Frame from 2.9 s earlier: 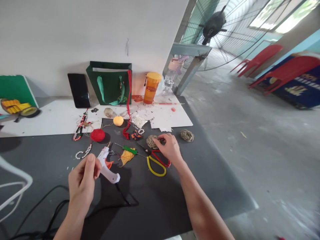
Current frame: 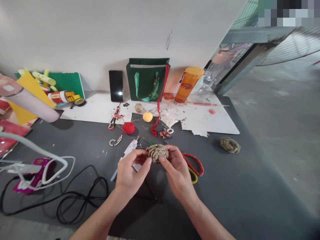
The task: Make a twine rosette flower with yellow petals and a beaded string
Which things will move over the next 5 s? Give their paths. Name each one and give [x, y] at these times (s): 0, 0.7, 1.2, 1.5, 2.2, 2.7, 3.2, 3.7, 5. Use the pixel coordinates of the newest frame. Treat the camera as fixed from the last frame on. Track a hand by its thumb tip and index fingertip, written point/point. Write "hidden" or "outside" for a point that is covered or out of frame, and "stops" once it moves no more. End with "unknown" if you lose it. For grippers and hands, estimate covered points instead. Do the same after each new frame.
twine rosette flower: [158, 153] [159, 157] [148, 152] [148, 154] [147, 156] [145, 154] [145, 156] [148, 155] [149, 158]
left hand: [150, 159]/[150, 157] [148, 155]/[148, 142] [150, 156]/[148, 146] [150, 155]/[145, 148] [151, 154]/[145, 148] [155, 164]/[147, 143] [155, 165]/[149, 145] [153, 158]/[151, 147] [153, 158]/[152, 151]
right hand: [160, 155]/[163, 150] [163, 158]/[158, 149] [160, 157]/[159, 157] [157, 158]/[158, 158] [158, 157]/[159, 155] [156, 161]/[153, 159] [157, 160]/[154, 162] [162, 159]/[156, 158] [158, 156]/[159, 157]

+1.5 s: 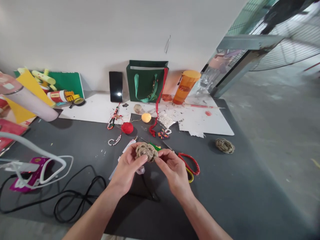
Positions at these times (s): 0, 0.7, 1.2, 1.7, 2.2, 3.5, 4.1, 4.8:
twine rosette flower: [146, 153] [146, 155] [144, 153] [143, 155] [146, 154] [147, 157] [115, 136] [109, 138]
white hot glue gun: [129, 149] [129, 149] [129, 149] [129, 149] [129, 149] [129, 149] [129, 149] [141, 164]
left hand: [148, 154]/[143, 147] [149, 153]/[143, 148] [153, 163]/[146, 142] [153, 164]/[147, 145] [151, 156]/[150, 146] [151, 157]/[150, 150] [108, 134]/[112, 128] [110, 139]/[111, 129]
right hand: [155, 157]/[156, 157] [155, 156]/[157, 154] [154, 160]/[151, 158] [155, 159]/[152, 160] [160, 158]/[153, 157] [156, 154]/[157, 156] [136, 164]/[139, 157] [150, 174]/[145, 164]

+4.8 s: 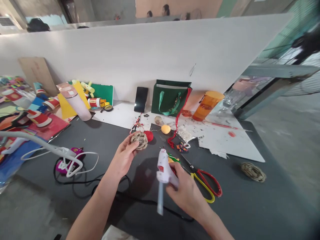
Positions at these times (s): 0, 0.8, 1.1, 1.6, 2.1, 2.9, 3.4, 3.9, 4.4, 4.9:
twine rosette flower: [139, 141] [153, 150] [153, 150] [153, 149] [154, 151] [154, 153] [152, 154] [145, 149] [151, 154] [158, 161]
white hot glue gun: [164, 169] [182, 167] [181, 167] [180, 168] [180, 169] [177, 170] [181, 173] [179, 171] [179, 166] [178, 162]
left hand: [141, 141]/[141, 133] [151, 147]/[154, 143] [151, 147]/[154, 143] [151, 146]/[152, 142] [153, 148]/[154, 144] [152, 147]/[156, 146] [150, 146]/[154, 146] [139, 143]/[146, 142] [146, 148]/[154, 146] [155, 154]/[163, 154]
right hand: [170, 182]/[166, 171] [171, 172]/[169, 181] [170, 171]/[166, 176] [171, 173]/[169, 181] [171, 175]/[169, 185] [166, 173]/[164, 175] [168, 176]/[168, 183] [168, 173]/[167, 173] unknown

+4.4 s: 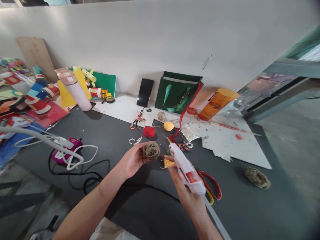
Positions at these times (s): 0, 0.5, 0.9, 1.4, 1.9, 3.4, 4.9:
twine rosette flower: [151, 151] [158, 159] [147, 147] [142, 140] [159, 154] [159, 162] [161, 158]
white hot glue gun: [181, 168] [181, 163] [181, 164] [147, 176] [145, 182] stops
left hand: [147, 144]/[155, 143] [155, 151]/[164, 152] [142, 141]/[147, 141] [136, 137]/[142, 136] [153, 149]/[158, 149] [159, 153]/[160, 155] [162, 160]/[160, 151]

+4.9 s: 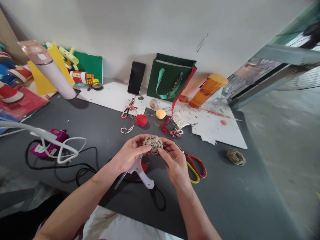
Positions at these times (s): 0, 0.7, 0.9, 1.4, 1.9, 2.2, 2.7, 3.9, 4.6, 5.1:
twine rosette flower: [153, 145] [153, 148] [155, 145] [152, 145] [154, 146] [153, 147] [153, 152] [142, 136] [145, 142] [144, 140]
white hot glue gun: [138, 170] [138, 170] [138, 170] [138, 170] [138, 170] [138, 170] [138, 170] [153, 181] [174, 169] [176, 169]
left hand: [154, 147]/[152, 139] [154, 147]/[153, 138] [150, 136]/[156, 143] [152, 154]/[154, 132] [152, 153]/[154, 128] [150, 152]/[154, 129] [146, 156]/[158, 135] [140, 141]/[143, 124] [137, 143]/[151, 130] [135, 143]/[146, 124]
right hand: [159, 148]/[159, 140] [159, 148]/[158, 141] [160, 148]/[161, 143] [158, 147]/[157, 138] [158, 151]/[164, 138] [158, 152]/[161, 143] [162, 150]/[160, 147] [162, 185]/[156, 183] [163, 168]/[168, 181] [162, 168]/[167, 178]

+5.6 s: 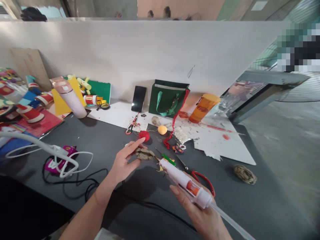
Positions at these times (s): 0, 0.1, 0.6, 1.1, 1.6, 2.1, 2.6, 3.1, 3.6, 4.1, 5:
twine rosette flower: [145, 154] [144, 154] [150, 159] [144, 152] [139, 149] [152, 160] [156, 161] stops
white hot glue gun: [186, 184] [190, 187] [185, 184] [193, 198] [142, 196] [146, 198] stops
left hand: [142, 159]/[145, 139] [143, 159]/[145, 139] [150, 165]/[150, 144] [145, 158]/[144, 142] [139, 152]/[137, 142] [154, 167]/[150, 150] [157, 166]/[155, 157] [156, 164]/[158, 153] [156, 166]/[158, 153] [155, 165]/[152, 142] [152, 164]/[153, 144]
right hand: [172, 186]/[178, 196] [174, 188]/[179, 196] [171, 188]/[171, 194] [174, 197]/[175, 202] [154, 205]/[147, 196] [156, 170]/[160, 155] [159, 165]/[159, 158] [161, 166]/[159, 155] [162, 165]/[160, 158] [163, 165]/[164, 158] [160, 166]/[162, 161]

